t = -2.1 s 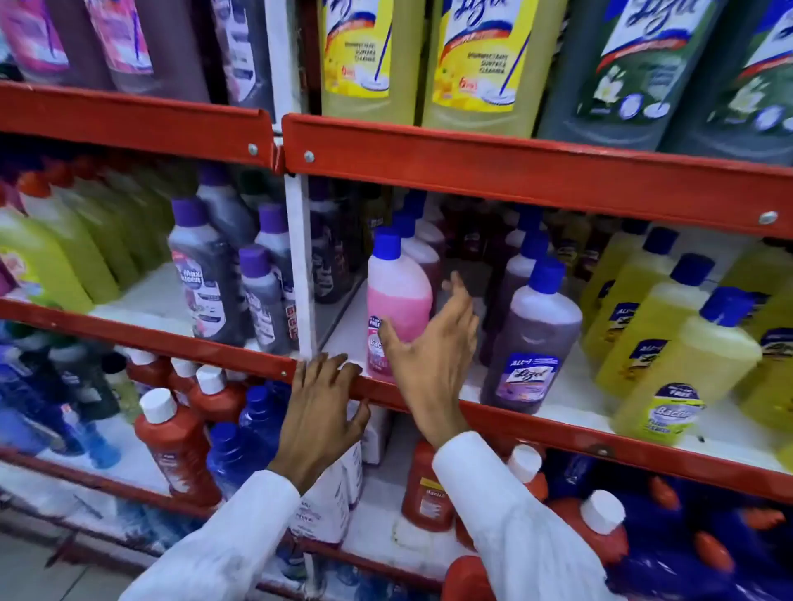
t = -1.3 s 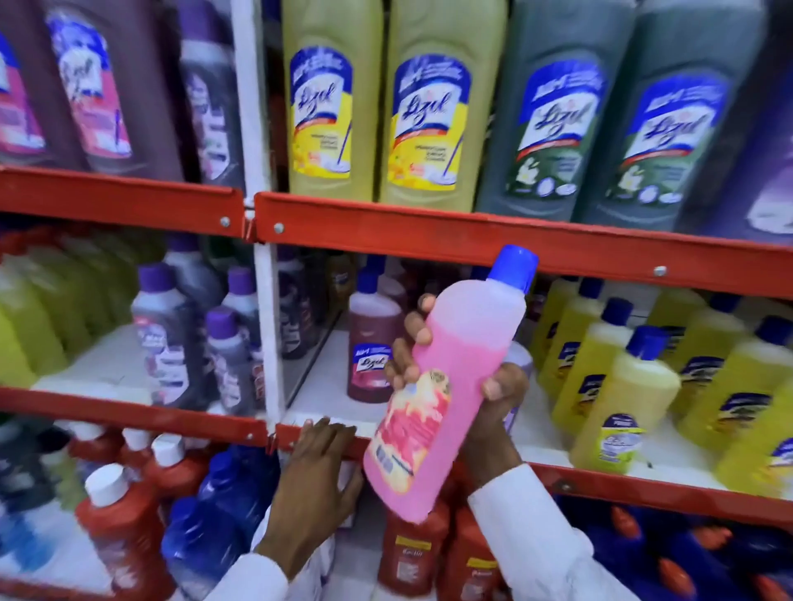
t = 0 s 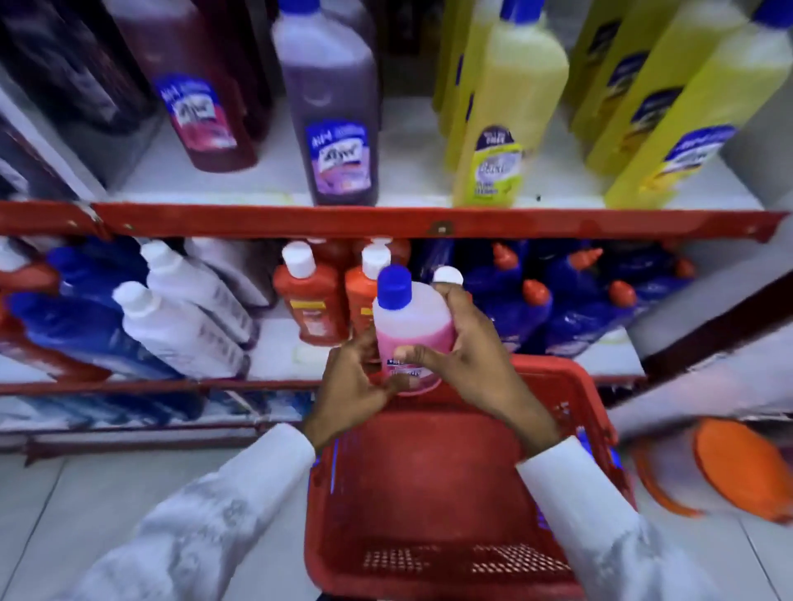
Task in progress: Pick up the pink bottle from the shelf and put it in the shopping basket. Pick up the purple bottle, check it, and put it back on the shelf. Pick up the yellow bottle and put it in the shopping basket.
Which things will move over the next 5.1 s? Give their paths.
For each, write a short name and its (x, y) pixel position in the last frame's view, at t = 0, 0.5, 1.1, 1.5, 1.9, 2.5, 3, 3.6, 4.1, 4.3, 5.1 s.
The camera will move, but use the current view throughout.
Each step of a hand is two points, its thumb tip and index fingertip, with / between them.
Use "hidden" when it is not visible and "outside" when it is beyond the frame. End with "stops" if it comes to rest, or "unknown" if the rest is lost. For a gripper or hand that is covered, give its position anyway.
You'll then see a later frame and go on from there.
pink Bactin bottle with blue cap: (413, 332) (415, 412) stops
purple Lizol bottle with blue cap: (331, 105) (331, 105) (331, 105) (331, 105) (334, 100) (376, 69) (362, 72) (332, 104) (330, 119) stops
yellow Bactin bottle with blue cap: (508, 105) (508, 105) (508, 105) (508, 105) (508, 105) (508, 105) (508, 105) (508, 105) (508, 105) (508, 105) (667, 60)
left hand: (417, 381)/(408, 335) (405, 436)/(391, 422) (371, 364)/(373, 342) (297, 224)/(269, 173) (299, 225)/(289, 203) (301, 221)/(294, 207) (301, 221)/(293, 206) (298, 224)/(292, 203) (308, 226)/(295, 196) (366, 224)/(362, 199) (432, 241)/(432, 208)
right hand: (392, 354)/(418, 292) (408, 420)/(412, 404) (422, 338)/(422, 332) (321, 135)/(387, 92) (284, 99)/(371, 74) (430, 43)/outside (283, 46)/(394, 12) (265, 90)/(363, 62) (326, 118)/(391, 80) (476, 157)/(504, 147) (661, 77)/(581, 11)

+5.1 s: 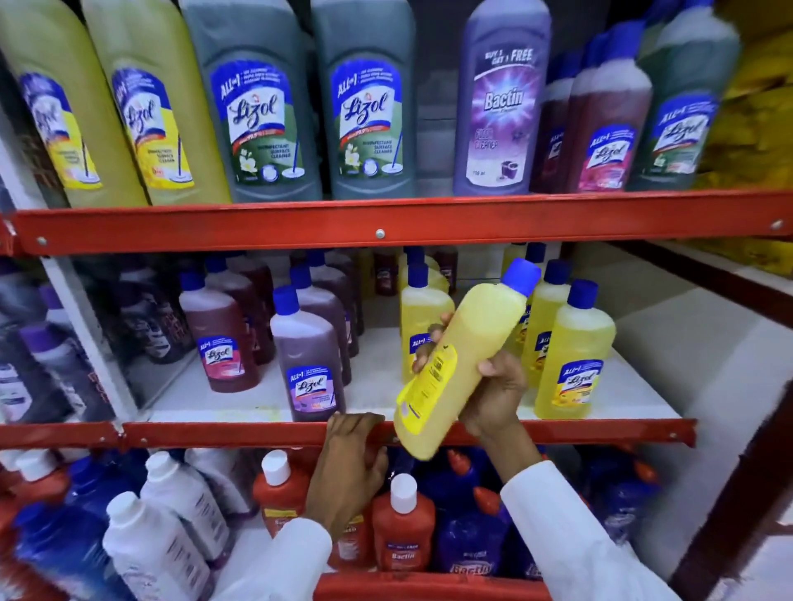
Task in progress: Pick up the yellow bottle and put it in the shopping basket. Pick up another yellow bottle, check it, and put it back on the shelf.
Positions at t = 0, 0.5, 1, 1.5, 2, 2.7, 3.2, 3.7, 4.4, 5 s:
yellow Bactin bottle with blue cap: (463, 359) (466, 352) (476, 421) outside outside outside outside hidden hidden hidden
yellow Lizol bottle with blue cap: (575, 353) (575, 353) (575, 353) (575, 353) (575, 353) (575, 353) (570, 346) (659, 355) (596, 343) (567, 352)
left hand: (383, 453)/(384, 424) (381, 453)/(383, 420) (455, 513)/(438, 439) outside outside (508, 457)/(492, 410) (502, 452)/(487, 412) (489, 460)/(485, 424) (489, 461)/(488, 420) (491, 458)/(488, 417)
right hand: (470, 363)/(434, 322) (434, 355)/(471, 324) (440, 426)/(484, 376) outside/(484, 592) outside (562, 425)/(612, 392) (544, 373)/(612, 327) (689, 380)/(611, 326) (561, 357)/(632, 322) (536, 366)/(595, 333)

